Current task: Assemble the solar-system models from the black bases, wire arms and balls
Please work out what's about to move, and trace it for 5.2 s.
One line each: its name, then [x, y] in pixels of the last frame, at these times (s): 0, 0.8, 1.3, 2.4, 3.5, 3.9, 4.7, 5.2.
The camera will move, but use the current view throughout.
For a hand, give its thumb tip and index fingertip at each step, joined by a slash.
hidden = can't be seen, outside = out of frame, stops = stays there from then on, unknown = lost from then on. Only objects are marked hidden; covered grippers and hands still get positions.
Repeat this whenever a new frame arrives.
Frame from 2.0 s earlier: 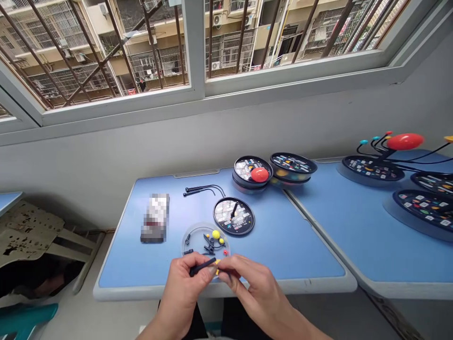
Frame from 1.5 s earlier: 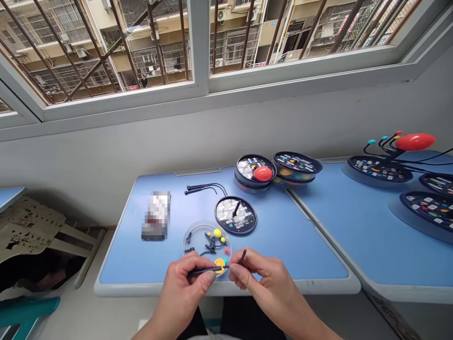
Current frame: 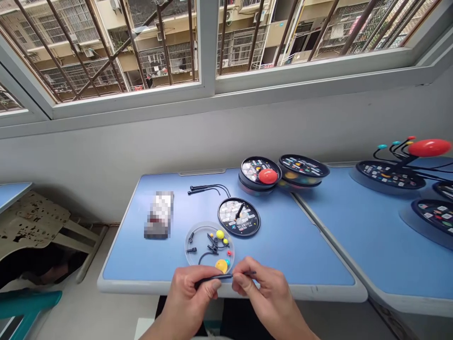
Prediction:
long curved black wire arm: [237, 276] [203, 195] [209, 192] [205, 191] stops
curved black wire arm: [205, 255] [205, 255] [205, 255] [205, 255] [205, 255] [204, 251] [215, 236] [225, 243]
black arm connector: [209, 279] [190, 198] hidden [192, 194] stops
small black arm connector: hidden hidden hidden hidden [201, 235] [190, 241] [186, 245] [198, 250]
left hand: [221, 278]/[230, 281] [195, 197]/[198, 195] [198, 195]/[201, 194] [179, 192]/[179, 193] [206, 239]/[207, 237] [191, 241]/[194, 240] [186, 245]/[188, 246] [206, 253]/[205, 249]
right hand: [233, 267]/[235, 286] [260, 249]/[254, 250] [265, 253]/[258, 252] [266, 254]/[260, 254] [261, 246]/[254, 246] [222, 249]/[222, 261] [213, 237]/[213, 232] [221, 238]/[224, 247]

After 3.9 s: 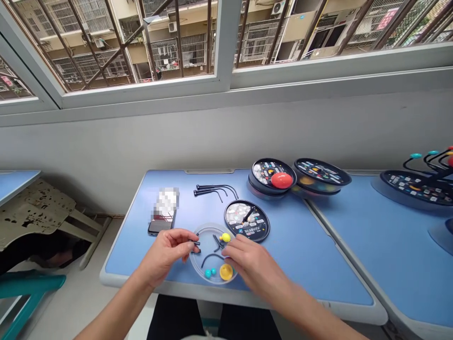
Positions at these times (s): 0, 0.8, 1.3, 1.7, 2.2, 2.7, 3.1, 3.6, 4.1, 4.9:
curved black wire arm: [210, 255] [224, 241] [235, 250] [229, 260] [227, 265] [231, 268] [233, 264] [218, 210] [210, 195] [210, 192]
small black arm connector: [196, 244] [192, 248] [204, 254] [209, 264] [207, 267] [209, 267] [212, 266] [202, 211] [199, 196] [200, 195]
left hand: [196, 243]/[199, 242] [192, 247]/[193, 248] [213, 258]/[211, 252] [216, 269]/[216, 264] [212, 268]/[217, 266] [215, 268]/[220, 268] [217, 268]/[220, 267] [203, 213]/[207, 217] [196, 198]/[199, 199] [190, 202]/[194, 202]
right hand: [229, 253]/[228, 266] [220, 240]/[220, 235] [230, 244]/[232, 253] [234, 254]/[235, 267] [234, 265]/[227, 272] [237, 265]/[226, 269] [239, 264]/[232, 264] [251, 242]/[243, 226] [273, 248]/[265, 245] [274, 249]/[265, 245]

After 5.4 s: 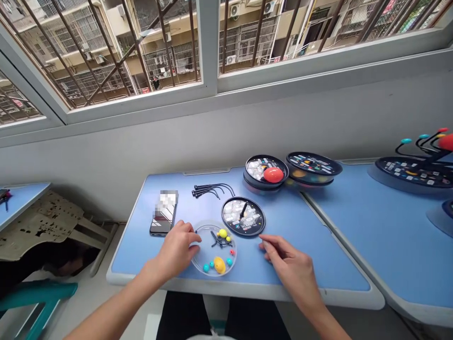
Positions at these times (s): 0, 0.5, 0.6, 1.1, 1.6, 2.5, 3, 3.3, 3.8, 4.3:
medium curved black wire arm: hidden hidden hidden [229, 233] [252, 236] [233, 254] [230, 260] [231, 263] [231, 264] [236, 269]
small black arm connector: hidden hidden hidden hidden [203, 239] [204, 252] [207, 258] [209, 262] [210, 264] [211, 266]
left hand: [195, 244]/[203, 244] [214, 238]/[218, 245] [213, 237]/[217, 242] [202, 242]/[206, 240] [207, 240]/[210, 236] [209, 252]/[208, 247] [214, 261]/[213, 256] [216, 267]/[215, 261] [214, 269]/[218, 268] [211, 264]/[218, 262]
right hand: [264, 242]/[258, 239] [263, 241]/[257, 239] [255, 241]/[249, 235] [233, 235]/[233, 240] [250, 239]/[249, 235] [221, 249]/[228, 260] [226, 259]/[228, 271] [228, 261]/[228, 276] [227, 263]/[229, 279] [229, 264]/[227, 280]

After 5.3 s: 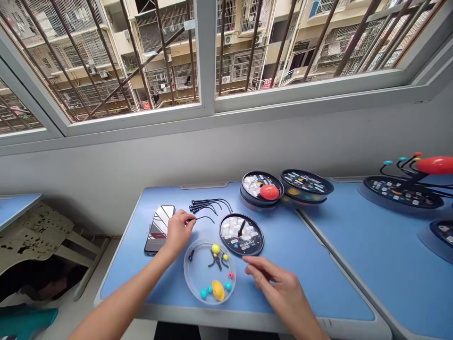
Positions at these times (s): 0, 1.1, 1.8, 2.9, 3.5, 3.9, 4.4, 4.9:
short curved black wire arm: [212, 263] [212, 263] [212, 263] [210, 264] [221, 253] [224, 241] [224, 261] [223, 282]
small black arm connector: [191, 255] hidden hidden [189, 263] [192, 261] [202, 263] [207, 267] [207, 278]
left hand: [193, 220]/[198, 221] [186, 260]/[189, 267] [191, 264]/[198, 270] [185, 259]/[191, 259] [190, 261]/[196, 258] [201, 263]/[205, 259] [208, 269]/[210, 263] [211, 283]/[212, 274]
right hand: [249, 266]/[241, 262] [263, 270]/[256, 268] [262, 269]/[257, 269] [211, 258]/[216, 270] [215, 246]/[216, 244] [221, 249]/[223, 249] [221, 254]/[222, 267] [226, 288]/[234, 293]

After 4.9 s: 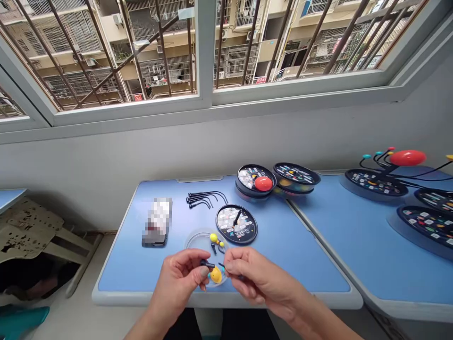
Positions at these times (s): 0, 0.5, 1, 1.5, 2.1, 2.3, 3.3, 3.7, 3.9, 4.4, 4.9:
short curved black wire arm: [223, 265] [224, 276] [223, 281] [223, 278] [227, 276] [229, 285] [230, 305] [230, 316] [228, 318] [228, 316] [224, 291]
small black arm connector: [207, 263] [212, 273] [211, 279] [210, 276] [210, 276] [211, 283] [193, 294] [214, 315] [216, 316] [219, 316] [215, 292]
left hand: [212, 267]/[212, 259] [216, 277]/[217, 273] [218, 284]/[220, 283] [212, 281]/[217, 283] [212, 277]/[218, 282] [212, 283]/[218, 278] [197, 299]/[205, 299] [212, 316]/[220, 325] [214, 317]/[221, 322] [221, 319]/[228, 323] [224, 305]/[225, 283]
right hand: [226, 270]/[233, 274] [230, 279]/[234, 279] [228, 285]/[234, 284] [220, 271]/[229, 278] [225, 264]/[227, 276] [227, 291]/[226, 292] unknown

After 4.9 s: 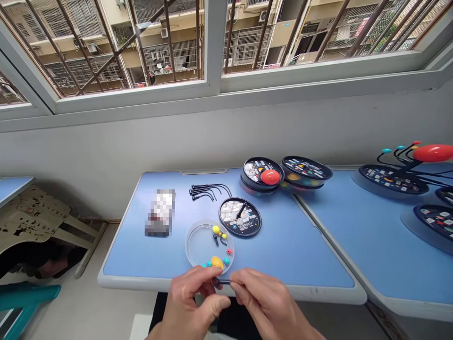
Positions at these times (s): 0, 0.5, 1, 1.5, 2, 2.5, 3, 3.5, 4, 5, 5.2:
short curved black wire arm: [226, 281] [230, 273] [203, 201] [202, 196] stops
shortest curved black wire arm: [224, 242] [224, 242] [224, 242] [224, 242] [224, 242] [223, 244] [220, 234] [217, 238] [219, 259] [226, 271] [224, 278]
small black arm connector: [217, 281] [217, 274] [195, 202] stops
small black arm connector: [217, 241] [217, 241] [217, 241] [217, 241] hidden hidden hidden [206, 241] [206, 259] [210, 270] [213, 278]
left hand: [226, 295]/[227, 274] [219, 279]/[225, 273] [195, 202]/[200, 201] [196, 201]/[198, 197] [212, 239]/[212, 246] [217, 244]/[219, 250] [218, 241]/[222, 242] [208, 238]/[213, 238] [214, 265]/[215, 255] [215, 274]/[220, 269] [215, 281]/[221, 280]
right hand: [236, 280]/[239, 306] [234, 271]/[224, 278] [260, 254]/[255, 253] [265, 252]/[257, 253] [266, 254]/[258, 255] [264, 252]/[256, 253] [249, 244]/[240, 247] [218, 237]/[215, 246] [221, 260]/[219, 267] [222, 268]/[228, 278] [228, 278]/[236, 287]

